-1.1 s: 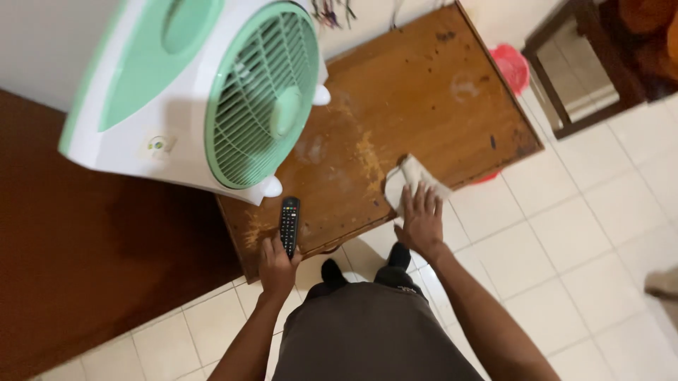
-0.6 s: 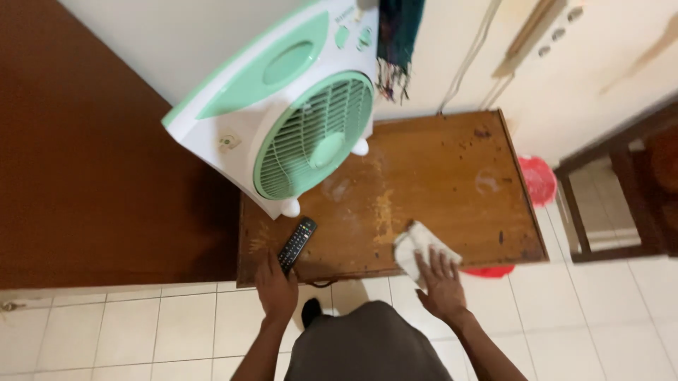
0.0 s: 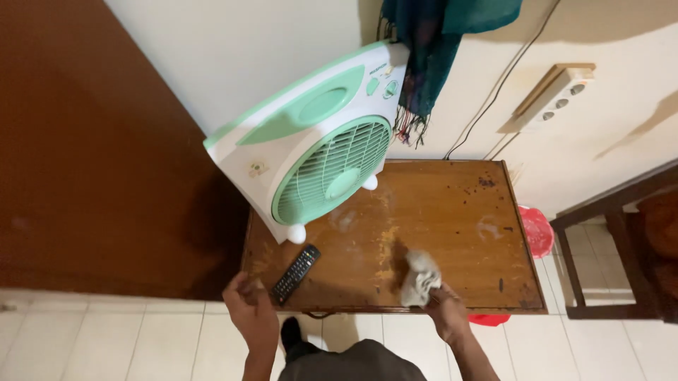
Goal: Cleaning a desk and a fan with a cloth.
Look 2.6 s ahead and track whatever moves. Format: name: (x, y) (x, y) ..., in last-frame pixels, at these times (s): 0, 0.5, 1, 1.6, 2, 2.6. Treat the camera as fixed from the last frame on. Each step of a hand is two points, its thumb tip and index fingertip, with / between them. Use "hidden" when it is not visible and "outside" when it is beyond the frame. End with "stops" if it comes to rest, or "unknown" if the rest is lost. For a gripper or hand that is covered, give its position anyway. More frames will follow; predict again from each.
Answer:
off-white cleaning cloth: (420, 279) (321, 155) (234, 137) (377, 42) (234, 138) (365, 38)
left hand: (261, 286)/(245, 276) (238, 167)/(194, 118) (232, 178)/(204, 131) (255, 170)/(228, 131) (253, 187)/(231, 141) (249, 160)/(221, 123)
right hand: (432, 289)/(425, 277) (321, 201)/(317, 162) (207, 172)/(210, 135) (369, 51)/(368, 34) (204, 191)/(193, 151) (361, 37)/(360, 25)

